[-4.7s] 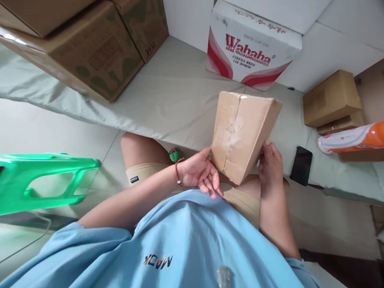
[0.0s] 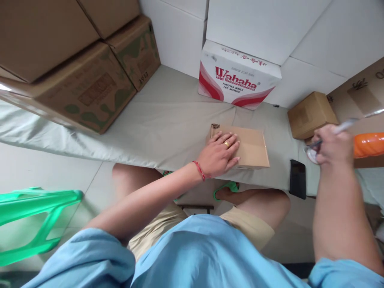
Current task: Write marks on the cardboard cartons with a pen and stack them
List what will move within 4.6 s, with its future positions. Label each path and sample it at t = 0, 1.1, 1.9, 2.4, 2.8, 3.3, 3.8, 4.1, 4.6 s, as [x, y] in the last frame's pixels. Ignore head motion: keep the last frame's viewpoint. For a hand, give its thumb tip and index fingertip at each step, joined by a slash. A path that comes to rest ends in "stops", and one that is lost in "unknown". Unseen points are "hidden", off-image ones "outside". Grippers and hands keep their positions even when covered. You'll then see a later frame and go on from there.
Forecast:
white pen with black grip: [333, 132] [231, 113] stops
left hand: [238, 159]/[239, 145] [235, 156]/[233, 143] [210, 156]/[219, 140] stops
right hand: [311, 128]/[312, 138] [221, 119]/[223, 123] [220, 120]/[221, 124] [221, 119]/[222, 124] [222, 119]/[223, 124] [224, 118]/[225, 123] [226, 115]/[226, 120] stops

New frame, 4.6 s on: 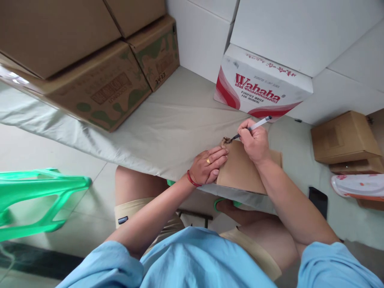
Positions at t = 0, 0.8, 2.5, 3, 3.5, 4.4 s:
plain brown carton with a torn corner: [248, 170] [248, 170] [248, 170] [242, 171] [153, 138] [217, 151]
white pen with black grip: [250, 129] [246, 130] [287, 171] [286, 176] stops
left hand: [218, 173]/[230, 157] [218, 173]/[230, 157] [191, 162]/[200, 168] [206, 177]/[202, 146] [179, 166]/[109, 125] [196, 132]/[202, 121]
right hand: [240, 129]/[240, 134] [233, 132]/[232, 138] [288, 176]/[288, 165] [270, 186]/[263, 170] [244, 186]/[236, 183] [230, 198]/[234, 179]

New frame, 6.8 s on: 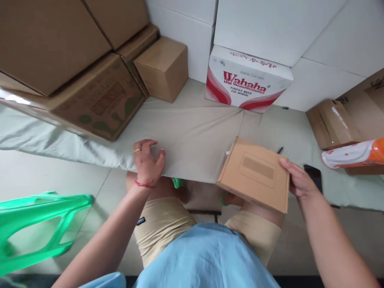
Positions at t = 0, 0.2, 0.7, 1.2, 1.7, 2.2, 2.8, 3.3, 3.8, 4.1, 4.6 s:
white pen with black grip: [280, 150] [280, 150] [277, 156] [303, 178] [308, 185] [300, 188] [304, 193] [295, 190] [283, 188] [285, 193] [300, 188]
flat brown printed carton: [255, 173] [232, 167] [231, 165] [232, 166] [216, 161] [219, 154] [225, 164] [232, 174] [202, 162] [191, 175] [221, 164]
left hand: [161, 149]/[158, 143] [170, 167]/[165, 160] [194, 173]/[196, 184] [219, 185]/[206, 188] [185, 179]/[186, 179] [188, 170]/[203, 181] [196, 189]/[208, 193] [209, 211]/[193, 191] [189, 196]/[167, 183] [209, 207]/[199, 204] [246, 194]/[256, 186]
right hand: [277, 160]/[274, 162] [264, 148]/[257, 151] [271, 154]/[281, 160] [301, 175]/[307, 180] [315, 191]/[313, 186] [303, 190]/[304, 190] [296, 188]/[294, 188] [279, 187]/[278, 184] [284, 187]/[274, 180] [285, 188]/[282, 178] [291, 187]/[287, 182]

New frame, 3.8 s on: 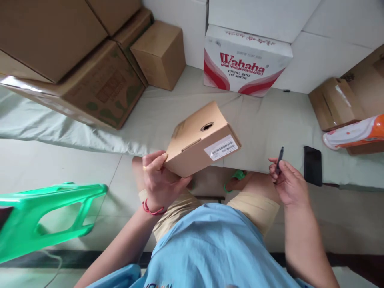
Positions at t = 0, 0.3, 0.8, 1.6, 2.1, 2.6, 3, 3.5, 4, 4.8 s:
white pen with black grip: [279, 162] [281, 168] [295, 161] [262, 132] [257, 133] [257, 133] [257, 133] [256, 132] [262, 134] [256, 134]
flat brown printed carton: [201, 142] [191, 154] [221, 147] [224, 145] stops
left hand: [191, 173]/[169, 158] [210, 183]/[200, 177] [245, 172]/[255, 165] [233, 151]/[235, 140] [228, 148]/[230, 141] stops
right hand: [280, 161]/[272, 158] [282, 164]/[279, 156] [286, 161]/[284, 158] [251, 129]/[251, 129] [247, 131]/[244, 134] [247, 131]/[244, 133] [248, 130]/[245, 132] [250, 130]/[247, 132] [255, 130]/[251, 134] [246, 133]/[243, 136]

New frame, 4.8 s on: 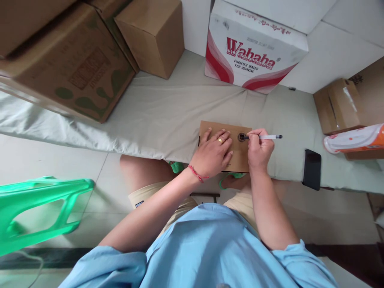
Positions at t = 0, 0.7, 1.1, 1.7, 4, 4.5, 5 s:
white pen with black grip: [262, 137] [261, 137] [284, 145] [264, 163] [364, 102] [364, 99] [365, 93]
flat brown printed carton: [226, 146] [226, 146] [226, 146] [231, 148] [109, 66] stops
left hand: [231, 151]/[233, 143] [231, 151]/[233, 143] [213, 142]/[216, 143] [211, 146]/[204, 134] [165, 135]/[161, 139] stops
right hand: [252, 135]/[247, 137] [251, 135]/[247, 138] [276, 138]/[272, 137] [248, 159]/[255, 160] [333, 94]/[358, 106] unknown

